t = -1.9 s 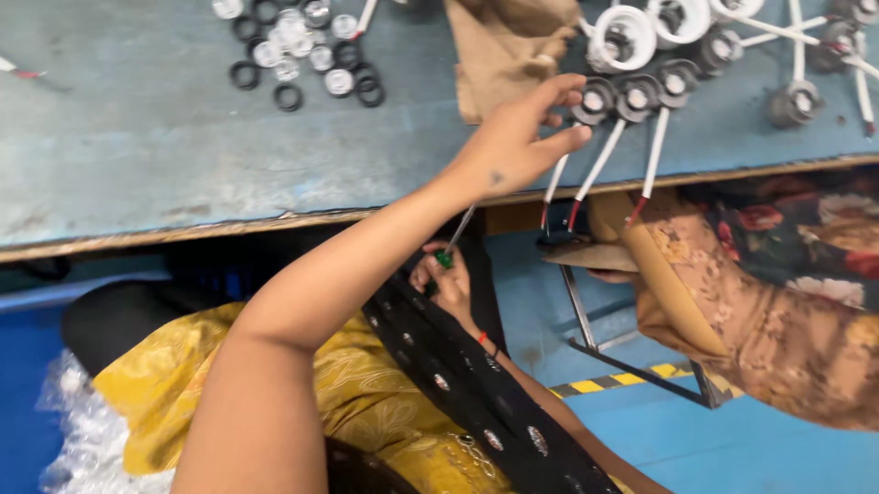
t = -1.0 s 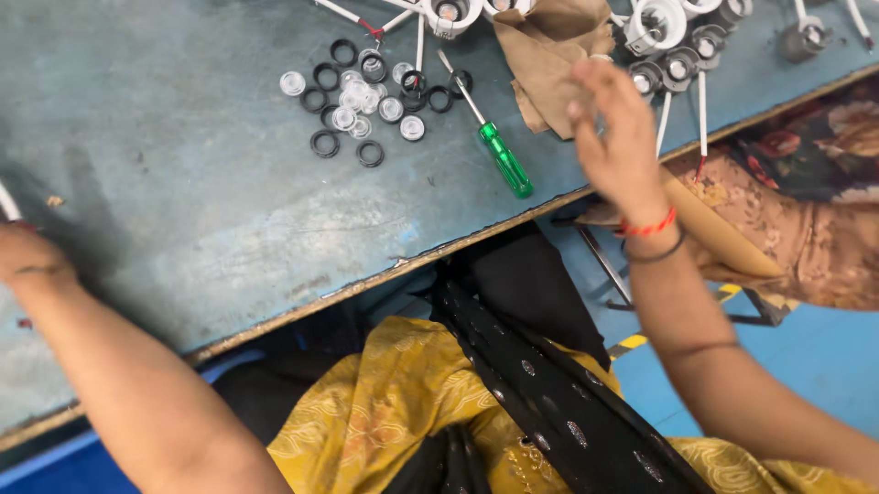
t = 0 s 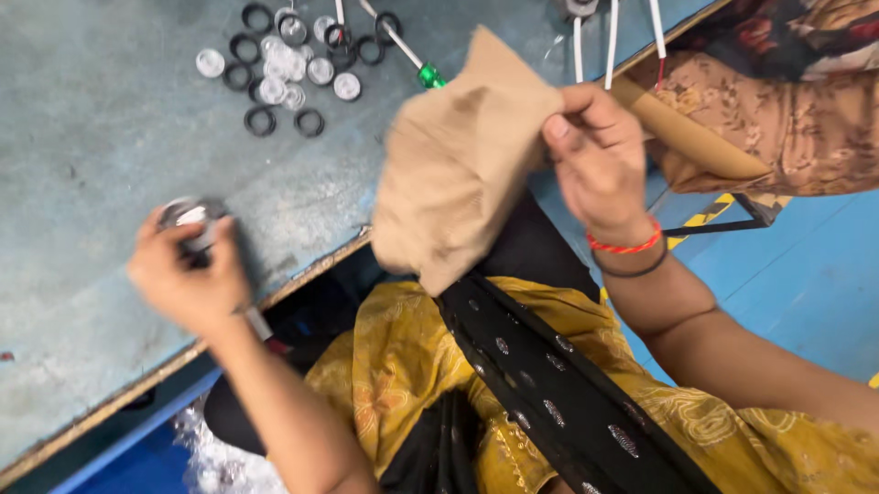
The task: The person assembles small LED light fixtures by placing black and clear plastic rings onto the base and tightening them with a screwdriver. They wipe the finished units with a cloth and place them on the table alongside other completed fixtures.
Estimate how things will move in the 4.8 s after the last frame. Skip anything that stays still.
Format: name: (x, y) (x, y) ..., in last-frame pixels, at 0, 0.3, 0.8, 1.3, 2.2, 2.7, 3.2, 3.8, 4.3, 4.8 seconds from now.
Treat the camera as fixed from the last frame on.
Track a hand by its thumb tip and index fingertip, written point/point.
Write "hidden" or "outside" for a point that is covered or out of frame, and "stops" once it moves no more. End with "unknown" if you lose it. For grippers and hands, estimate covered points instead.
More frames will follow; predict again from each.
beige cloth: (460, 162) (443, 194) (489, 273) (503, 305) (367, 188) (367, 194) (533, 42) outside stops
gray LED base with white cable: (195, 228) (232, 228) (232, 228) (232, 228) (323, 208) (326, 209) (132, 250) (136, 248) (95, 224) (86, 231)
left hand: (226, 234)/(199, 235) (365, 271)/(312, 255) (458, 320)/(439, 313) (435, 323)/(412, 301) (369, 226)/(301, 156) (366, 227)/(308, 159) (164, 235)/(104, 232) (163, 237)/(98, 239) (124, 229)/(82, 227) (114, 226)/(67, 226)
right hand: (557, 128)/(546, 117) (511, 206)/(508, 187) (520, 223)/(500, 210) (537, 308)/(503, 287) (377, 219)/(347, 207) (382, 216)/(355, 210) (517, 57)/(526, 61) (395, 205)/(399, 200) (406, 177)/(411, 168) (380, 227)/(378, 213)

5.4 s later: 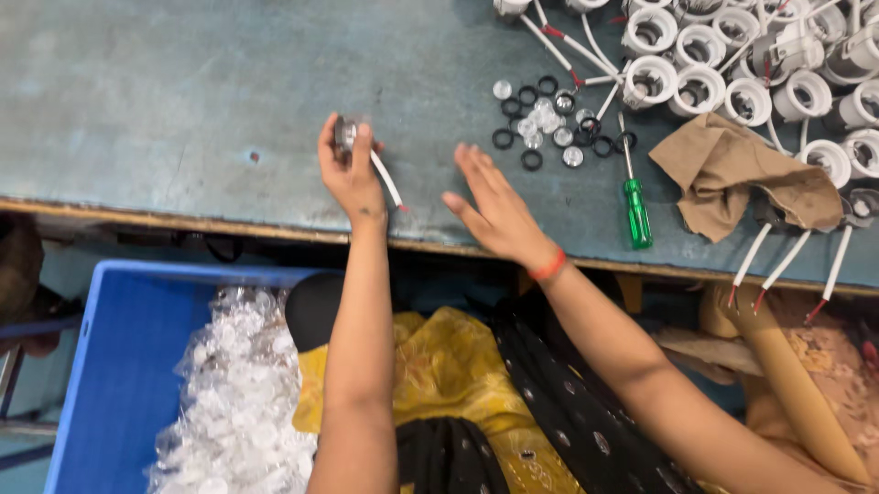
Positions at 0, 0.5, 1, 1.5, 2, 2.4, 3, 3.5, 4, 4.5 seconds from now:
gray LED base with white cable: (349, 137) (338, 141) (382, 144) (468, 174) (467, 179) (471, 159) (463, 158) (456, 156) (459, 177) (469, 174)
left hand: (364, 133)/(340, 117) (359, 132)/(341, 127) (406, 153)/(385, 141) (496, 189)/(470, 149) (490, 196)/(462, 158) (485, 183)/(456, 145) (481, 183)/(457, 146) (483, 176)/(458, 143) (491, 193)/(467, 155) (498, 194)/(477, 150)
right hand: (435, 220)/(445, 176) (440, 358)/(440, 335) (442, 353)/(443, 331) (451, 357)/(448, 338) (468, 258)/(469, 245) (459, 289)/(461, 269) (453, 320)/(448, 296) (477, 298)/(474, 281) (468, 296)/(461, 285) (479, 295)/(474, 283)

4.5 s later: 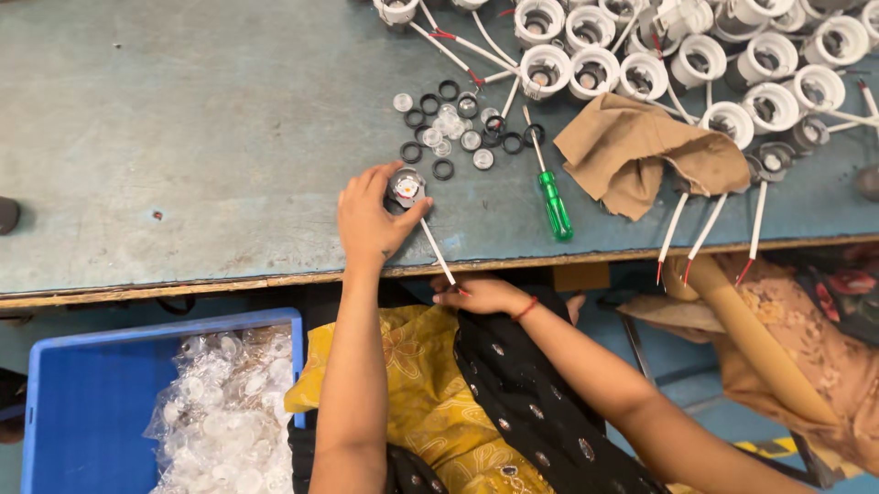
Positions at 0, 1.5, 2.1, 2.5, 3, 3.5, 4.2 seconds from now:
gray LED base with white cable: (405, 188) (423, 194) stops
clear plastic lens: hidden (456, 141) (441, 163) (413, 188) stops
left hand: (429, 204)/(401, 166) (404, 84)/(396, 89) (406, 90)/(399, 94) (408, 89)/(400, 99) (409, 94)/(400, 109) (410, 96)/(400, 113) (413, 96)/(402, 105)
right hand: (437, 305)/(433, 293) (458, 153)/(455, 137) (448, 176)/(446, 163) (427, 193)/(423, 183) (438, 186)/(420, 180) (440, 184)/(425, 175) (453, 184)/(449, 173)

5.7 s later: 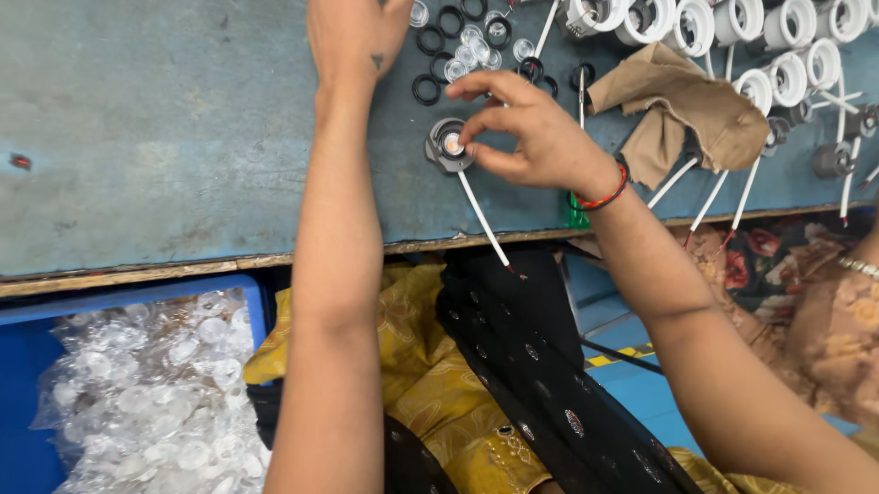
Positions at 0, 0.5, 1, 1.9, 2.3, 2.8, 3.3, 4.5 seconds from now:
right hand: (473, 155)/(465, 143) (471, 171)/(451, 143) (467, 164)/(462, 134) (452, 157)/(459, 124) (464, 154)/(461, 129) (461, 155)/(456, 133) (461, 160)/(462, 134) (463, 147)/(459, 136)

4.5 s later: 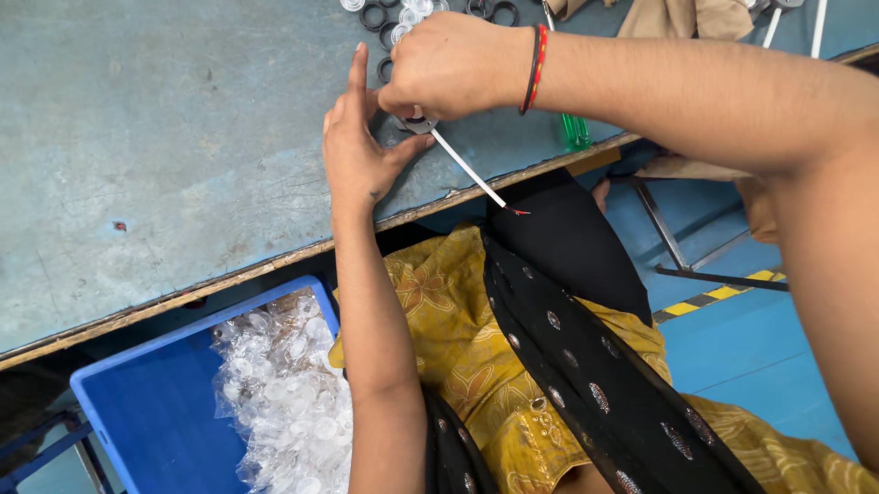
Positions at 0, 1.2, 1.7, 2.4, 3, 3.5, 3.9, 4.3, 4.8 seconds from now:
green-handled screwdriver: (573, 130) (573, 130) (573, 130) (573, 130) (573, 130) (546, 165) (497, 194) (488, 193) (487, 174)
gray LED base with white cable: (415, 119) (416, 120) (413, 115) (411, 116) (276, 144) (319, 143) (377, 145) (386, 144) (370, 126)
clear plastic lens: hidden hidden hidden (414, 114) (271, 141) (320, 141) (377, 145) (386, 142) (374, 126)
black plastic ring: hidden hidden hidden (412, 113) (271, 141) (320, 141) (377, 145) (386, 142) (374, 126)
left hand: (432, 149)/(357, 49) (433, 149)/(359, 44) (432, 150)/(356, 49) (428, 150)/(378, 68) (254, 167)/(234, 112) (266, 150)/(304, 115) (336, 128)/(365, 101) (352, 122)/(375, 93) (311, 109)/(361, 70)
right hand: (423, 109)/(416, 100) (420, 109)/(427, 102) (414, 109)/(416, 100) (419, 122)/(413, 107) (530, 126)/(551, 66) (550, 145)/(521, 131) (503, 212)/(480, 185) (500, 212)/(489, 180) (498, 199)/(491, 158)

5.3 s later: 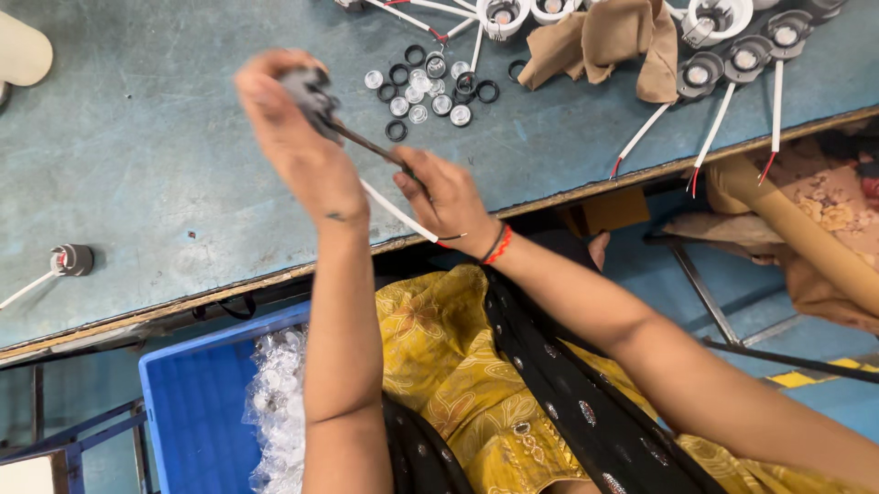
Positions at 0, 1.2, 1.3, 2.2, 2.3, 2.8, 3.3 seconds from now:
green-handled screwdriver: (394, 161) (400, 186) (412, 190) (490, 321) (496, 317) (407, 259) (408, 188)
gray LED base with white cable: (310, 99) (332, 142) (331, 154) (640, 134) (662, 116) (643, 100) (643, 100)
clear plastic lens: hidden hidden hidden (641, 132) (662, 116) (643, 99) (643, 99)
black plastic ring: hidden hidden hidden (641, 132) (662, 116) (643, 99) (643, 99)
left hand: (268, 93)/(315, 77) (309, 154)/(328, 117) (289, 165)/(317, 129) (683, 134)/(660, 106) (684, 134)/(666, 88) (557, 166)/(550, 109) (168, 254)/(123, 261)
right hand: (399, 180)/(395, 156) (404, 193)/(400, 184) (409, 204)/(407, 184) (480, 337)/(478, 324) (479, 327)/(470, 313) (440, 303)/(432, 286) (418, 204)/(407, 179)

